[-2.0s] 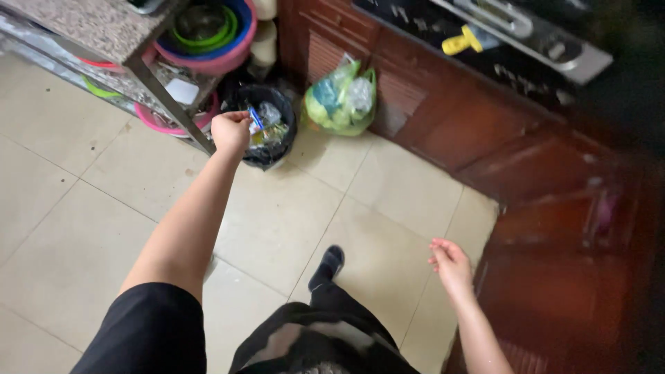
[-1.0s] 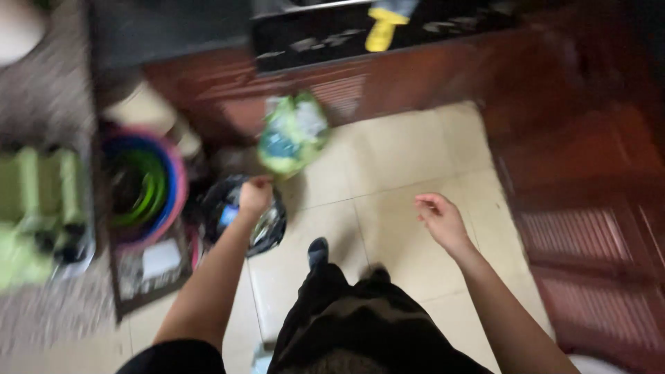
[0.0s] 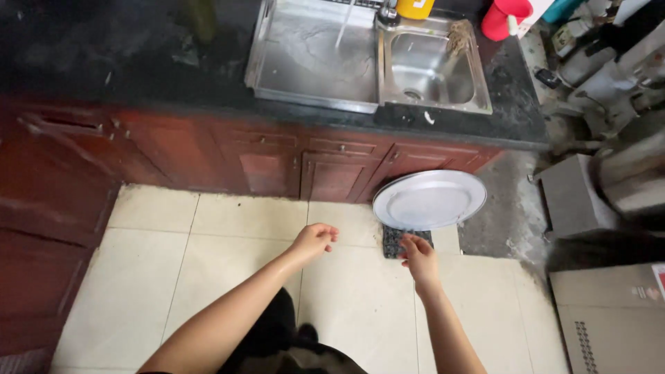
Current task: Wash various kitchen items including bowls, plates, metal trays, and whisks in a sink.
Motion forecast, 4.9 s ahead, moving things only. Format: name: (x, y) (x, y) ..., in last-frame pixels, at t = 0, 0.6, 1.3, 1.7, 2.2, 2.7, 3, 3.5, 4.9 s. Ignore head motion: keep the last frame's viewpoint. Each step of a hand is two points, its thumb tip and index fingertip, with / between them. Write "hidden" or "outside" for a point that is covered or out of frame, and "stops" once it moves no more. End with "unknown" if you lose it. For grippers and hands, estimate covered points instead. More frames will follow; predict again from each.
square steel tray: (317, 54) (317, 54) (316, 31) (317, 42) (313, 52) (319, 41) (319, 34) (309, 18) (308, 21)
brown dishcloth: (458, 38) (458, 38) (458, 38) (458, 38) (457, 37) (403, 34) (352, 53) (319, 80) (271, 86)
chrome faucet handle: (388, 12) (388, 12) outside outside (382, 3) stops
left hand: (327, 236)/(336, 232) (325, 109)/(310, 100) (310, 70)/(298, 68) (314, 86)/(297, 77) (318, 111)/(295, 84) (312, 95)/(298, 80) (261, 62)/(253, 58) (255, 55)/(252, 61) (250, 60)/(250, 68)
right hand: (405, 240)/(403, 238) (433, 136)/(430, 144) (390, 13)/(388, 11) (392, 17)/(389, 21) (444, 33)/(458, 21) (401, 20)/(404, 8) (351, 50)/(350, 36) (318, 63)/(306, 65) (265, 76)/(258, 77)

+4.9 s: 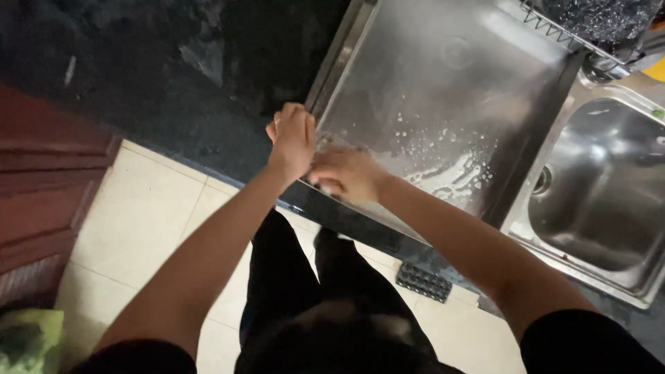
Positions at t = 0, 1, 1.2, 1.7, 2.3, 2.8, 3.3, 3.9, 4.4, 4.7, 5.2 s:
square steel tray: (442, 104) (431, 113) (433, 112) (440, 104) (432, 106) (425, 102) (427, 114) (427, 123) (431, 128) stops
brown dishcloth: (330, 166) (346, 154) (399, 139) (435, 86) (453, 94) (436, 106) (371, 166) (332, 164) (340, 176) stops
right hand: (321, 175)/(309, 170) (354, 178)/(347, 147) (396, 144)/(400, 149) (449, 87)/(451, 85) (478, 86)/(494, 87) (443, 95)/(445, 95) (349, 191)/(343, 179) (302, 172)/(302, 168) (305, 173)/(302, 161) stops

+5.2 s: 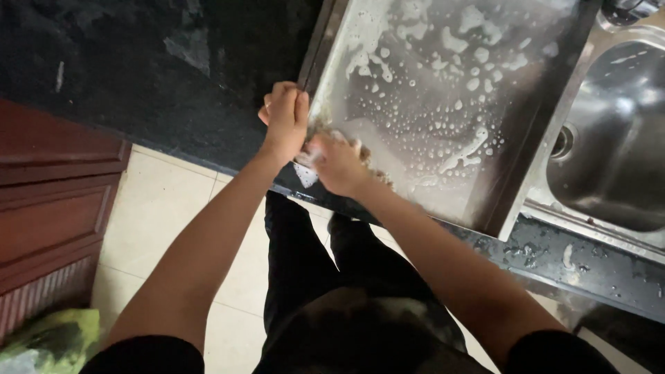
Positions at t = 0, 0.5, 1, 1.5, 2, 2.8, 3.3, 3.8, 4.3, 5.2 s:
square steel tray: (442, 88) (443, 89) (438, 80) (438, 93) (437, 97) (440, 101) (439, 102) (436, 94) (430, 87) (436, 62)
brown dishcloth: (348, 154) (347, 153) (438, 193) (343, 152) (473, 208) (499, 187) (500, 193) (497, 198) (515, 188) (531, 163)
left hand: (307, 96)/(303, 106) (308, 95)/(303, 106) (311, 98)/(304, 111) (311, 98)/(304, 110) (327, 118)/(312, 113) (326, 120)/(317, 127) (326, 122)/(316, 129) (324, 120)/(313, 120) (318, 120)/(306, 131) (322, 113)/(306, 108)
right hand: (312, 157)/(312, 150) (312, 160)/(310, 148) (426, 195)/(421, 199) (314, 166)/(317, 156) (455, 218)/(449, 219) (527, 239)/(511, 231) (528, 242)/(518, 238) (498, 239)/(493, 245) (520, 200)/(519, 209) (519, 178)/(519, 155)

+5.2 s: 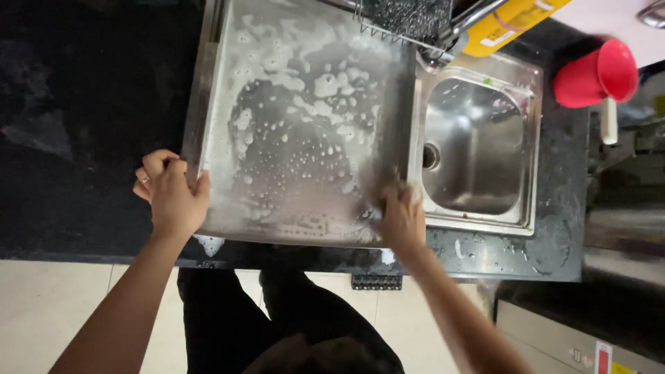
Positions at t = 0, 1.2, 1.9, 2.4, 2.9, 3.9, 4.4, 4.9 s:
square steel tray: (306, 125) (307, 122) (300, 137) (311, 125) (300, 125) (306, 122) (291, 115) (290, 119)
brown dishcloth: (393, 197) (386, 192) (391, 93) (374, 200) (386, 68) (351, 210) (223, 182) (241, 88)
left hand: (208, 178)/(189, 175) (212, 174)/(196, 172) (212, 175)/(196, 178) (213, 175)/(197, 175) (213, 173)/(197, 168) (209, 169)/(191, 166) (189, 148)/(189, 159) (194, 148)/(194, 158)
right hand: (387, 211)/(384, 192) (352, 222)/(364, 199) (382, 119)/(392, 90) (349, 211)/(377, 187) (370, 83)/(384, 60) (351, 227)/(331, 238) (217, 213)/(192, 221) (235, 129)/(218, 116)

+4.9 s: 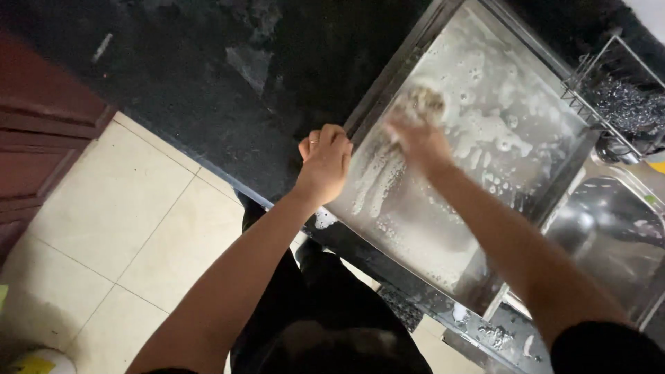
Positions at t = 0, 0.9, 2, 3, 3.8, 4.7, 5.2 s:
square steel tray: (457, 161) (461, 167) (465, 177) (465, 155) (464, 164) (465, 160) (468, 151)
brown dishcloth: (418, 109) (499, 67) (413, 183) (420, 136) (461, 27) (489, 17) (490, 14)
left hand: (354, 147)/(346, 153) (356, 162)/(343, 157) (346, 141)/(344, 132) (359, 153)/(352, 138) (355, 162)/(355, 134) (362, 153)/(359, 128) (363, 148)/(363, 124)
right hand: (391, 142)/(382, 124) (480, 94)/(492, 77) (401, 181)/(407, 169) (382, 146)/(392, 123) (465, 27)/(466, 25) (463, 30)/(481, 4) (486, 6)/(492, 6)

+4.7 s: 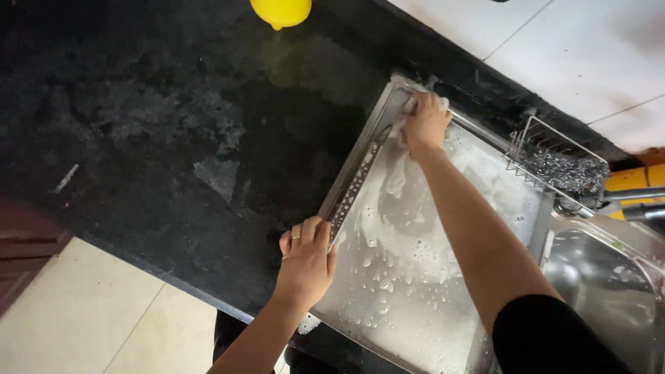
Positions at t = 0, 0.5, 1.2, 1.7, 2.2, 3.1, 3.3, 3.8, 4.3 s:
square steel tray: (431, 244) (431, 238) (430, 237) (431, 237) (430, 237) (422, 227) (420, 227) (421, 226) (418, 235)
brown dishcloth: (424, 107) (424, 108) (432, 106) (414, 129) (409, 117) (409, 96) (412, 96) (405, 100) (403, 112)
right hand: (405, 118)/(415, 99) (419, 102)/(423, 101) (427, 107)/(442, 90) (411, 122)/(413, 124) (423, 101)/(427, 102) (418, 96)/(412, 95) (423, 94)/(428, 90) (414, 99)/(401, 88) (405, 115)/(408, 110)

